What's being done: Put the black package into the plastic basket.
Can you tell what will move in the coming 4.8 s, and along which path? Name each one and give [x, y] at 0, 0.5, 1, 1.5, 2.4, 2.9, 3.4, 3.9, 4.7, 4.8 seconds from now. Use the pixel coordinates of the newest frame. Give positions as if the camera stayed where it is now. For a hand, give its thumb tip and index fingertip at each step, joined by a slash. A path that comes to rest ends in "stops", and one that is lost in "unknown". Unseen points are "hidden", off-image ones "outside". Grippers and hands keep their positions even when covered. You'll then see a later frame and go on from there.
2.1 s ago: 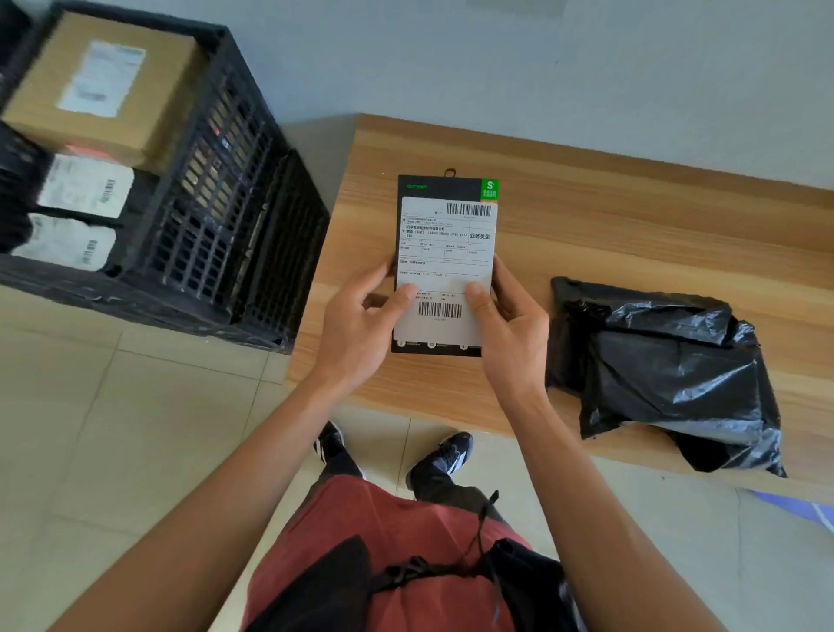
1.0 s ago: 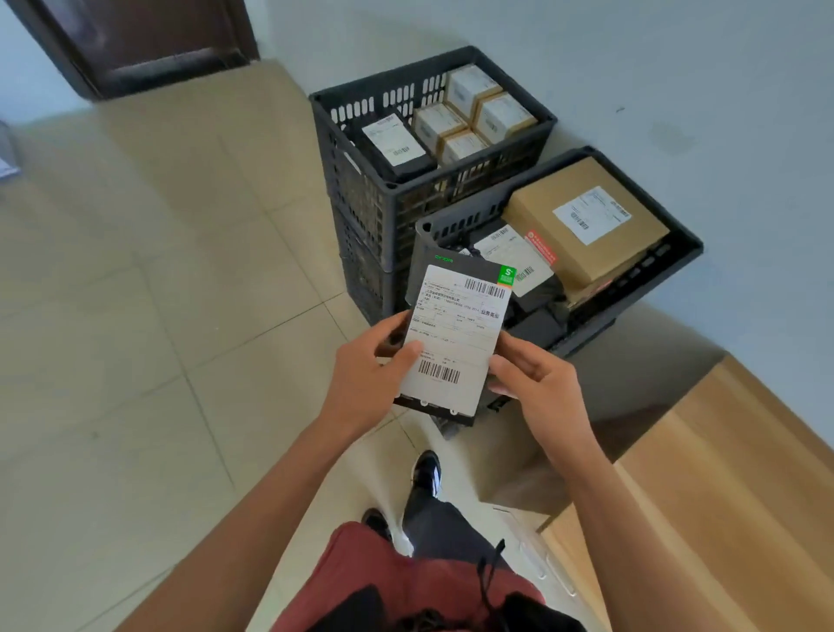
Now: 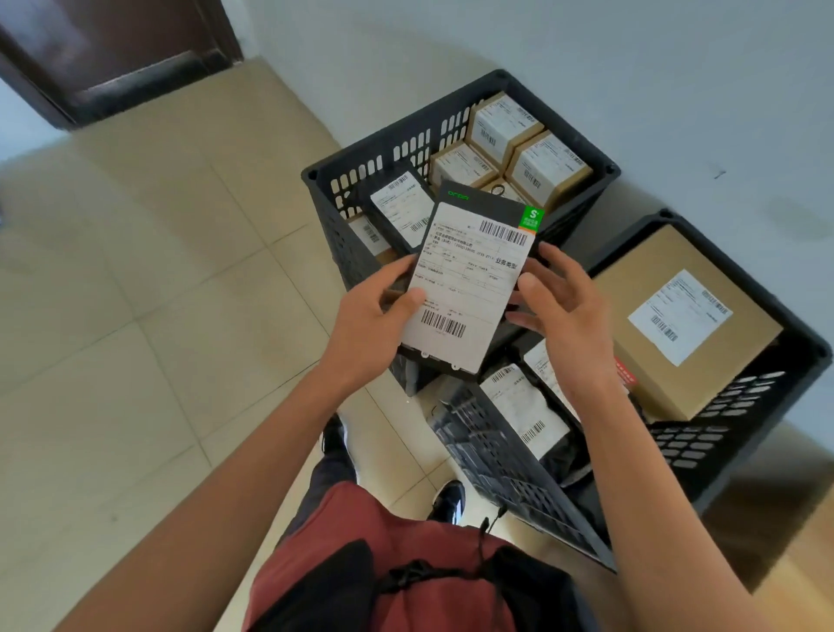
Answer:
black box with green logo and white label: [467, 280] [442, 180] [449, 223] [420, 271] [424, 271] [439, 275] [439, 274] [449, 276] stops
left hand: [414, 290]/[421, 252] [400, 179]/[419, 156] [445, 204]/[466, 193] [418, 231]/[439, 238] [410, 294]/[398, 286] [433, 288]/[412, 284] [428, 286]/[413, 292] [420, 217]/[432, 229] [570, 392]/[587, 408] [568, 386]/[585, 401]
right hand: [524, 276]/[541, 247] [458, 182]/[514, 136] [455, 207]/[484, 160] [469, 257]/[462, 234] [438, 282]/[439, 270] [463, 268]/[464, 264] [460, 276]/[473, 267] [494, 259]/[510, 248] [577, 548]/[601, 533] [580, 564]/[603, 548]

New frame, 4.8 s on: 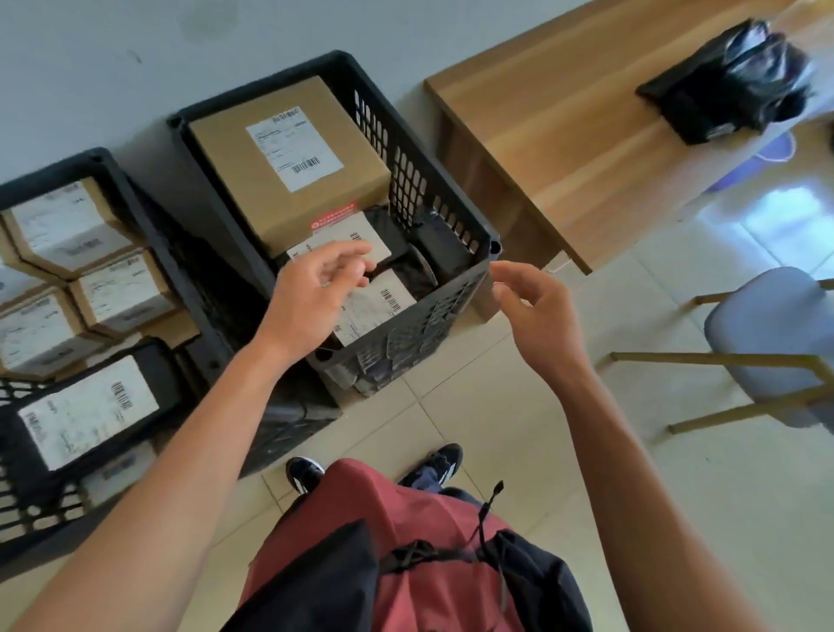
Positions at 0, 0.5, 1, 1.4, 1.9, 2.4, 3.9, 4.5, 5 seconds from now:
black box with green logo and white label: [202, 358] [202, 358] [202, 358] [203, 372] [199, 366] [196, 377] [207, 388] [217, 385] [174, 374]
left hand: [359, 263]/[374, 251] [145, 320]/[163, 300] [138, 393]/[157, 386] [209, 397]/[218, 407] [225, 382]/[226, 388] [194, 411]/[216, 398] [192, 443]/[220, 413] [231, 432]/[249, 429] [197, 411]/[218, 412]
right hand: [501, 284]/[489, 264] [305, 292]/[290, 275] [163, 332]/[149, 315] [187, 341]/[184, 341] [188, 337]/[186, 341] [168, 373]/[193, 346] [214, 342]/[204, 344] [241, 382]/[207, 373] [204, 377]/[192, 370]

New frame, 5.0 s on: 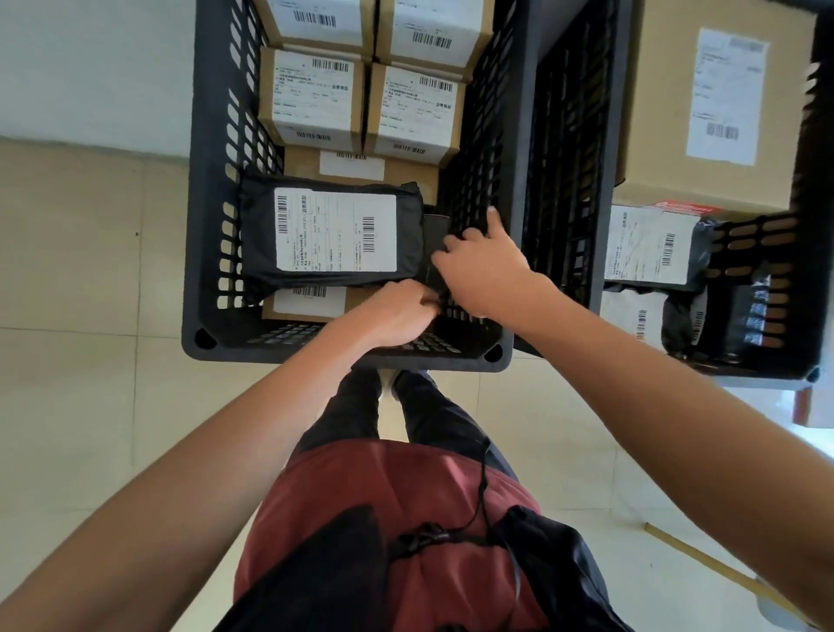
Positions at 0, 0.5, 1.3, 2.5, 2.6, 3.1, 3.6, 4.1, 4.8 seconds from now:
black box with green logo and white label: [437, 254] [449, 292] hidden hidden hidden hidden hidden hidden hidden
left hand: [433, 305]/[437, 312] [470, 208]/[478, 192] outside outside outside outside outside outside outside
right hand: [459, 279]/[441, 254] [590, 265]/[595, 234] outside outside outside outside outside outside outside

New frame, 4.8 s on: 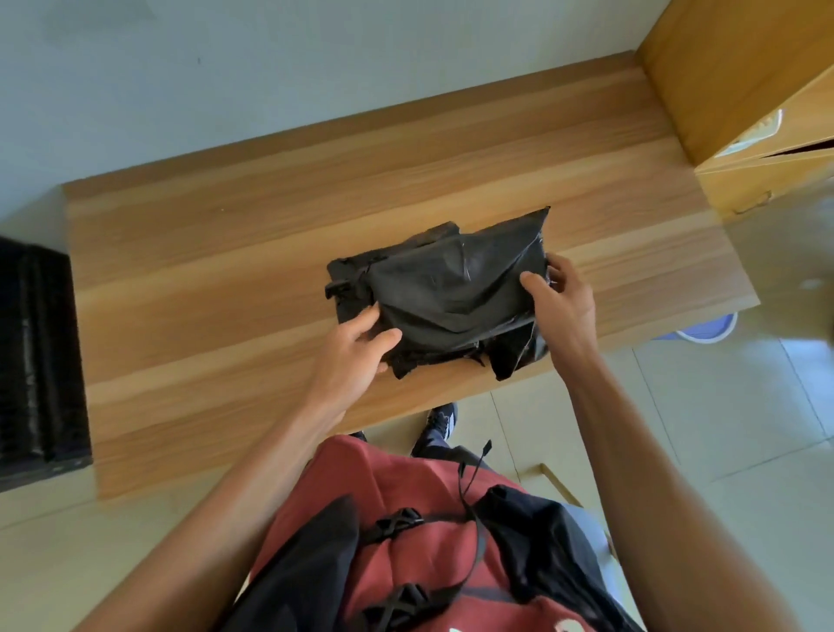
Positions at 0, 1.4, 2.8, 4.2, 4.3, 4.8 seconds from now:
long black mailer with white label: [456, 287] [453, 191] [412, 204] [44, 408] outside outside
left hand: [395, 329]/[382, 296] [376, 284]/[315, 251] [413, 268]/[367, 224] outside outside outside
right hand: [530, 274]/[534, 253] [483, 211]/[493, 203] [456, 285]/[466, 263] [27, 482]/outside outside outside

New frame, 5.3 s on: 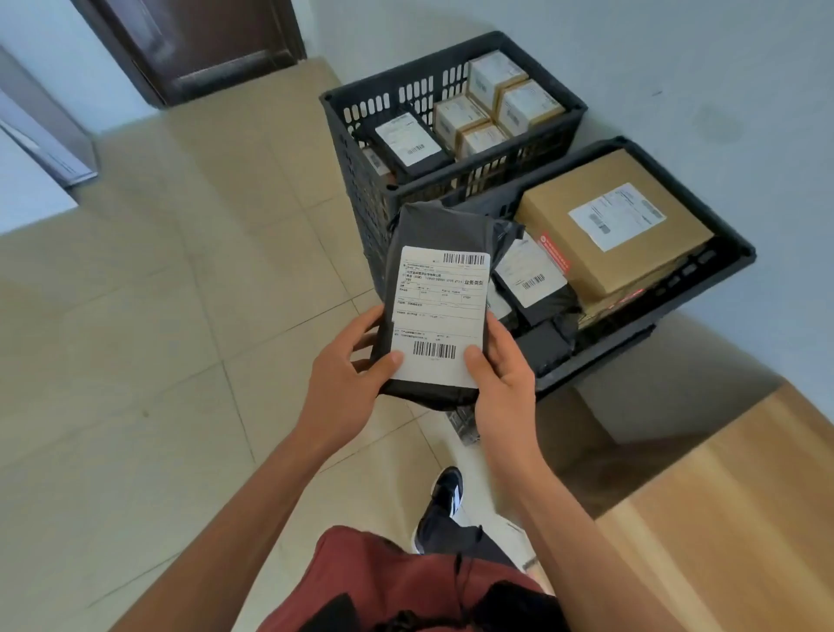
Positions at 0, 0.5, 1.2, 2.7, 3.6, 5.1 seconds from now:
long black mailer with white label: [440, 306] [418, 228] [401, 141] [476, 117] stops
left hand: [394, 352]/[383, 303] [377, 256]/[369, 219] [353, 143]/[357, 119] [462, 118]/[460, 116] [428, 127]/[456, 101] [477, 249]/[521, 249]
right hand: [473, 350]/[477, 307] [443, 243]/[446, 212] [403, 154]/[416, 135] [502, 110]/[514, 96] [453, 163]/[479, 128] [469, 304]/[518, 325]

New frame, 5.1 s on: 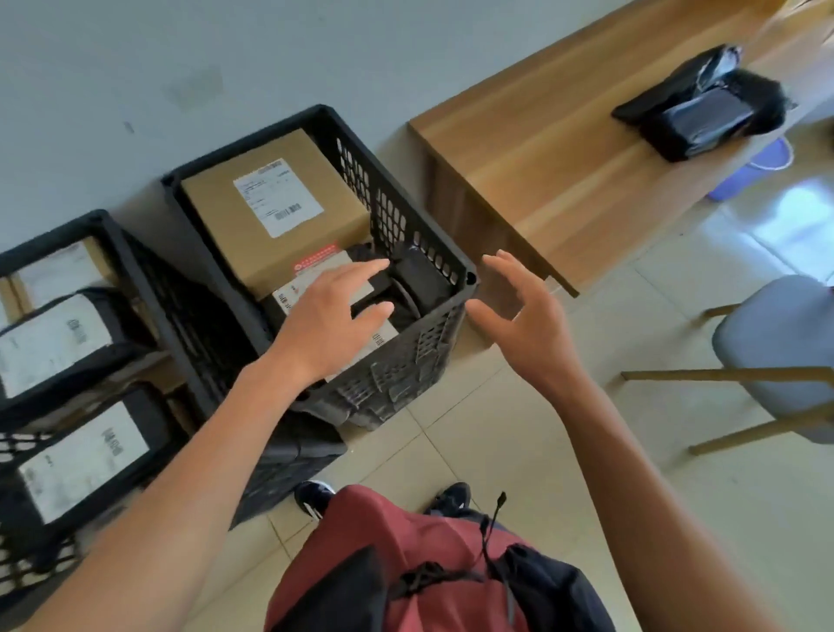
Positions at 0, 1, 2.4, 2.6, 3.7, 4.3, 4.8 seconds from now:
crumpled black mailer with white label: [678, 85] [678, 85] [678, 85] [678, 85] [677, 85] [712, 26] [690, 25]
left hand: [386, 301]/[384, 257] [699, 185]/[702, 155] [715, 87]/[706, 75] [709, 80]/[699, 70] [706, 83]/[694, 80] [696, 11]/[700, 37] [710, 28]/[696, 19]
right hand: [468, 300]/[483, 255] [764, 227]/[789, 197] [790, 73]/[794, 59] [765, 66]/[767, 60] [714, 72]/[715, 66] [739, 31]/outside [742, 27]/[730, 6]

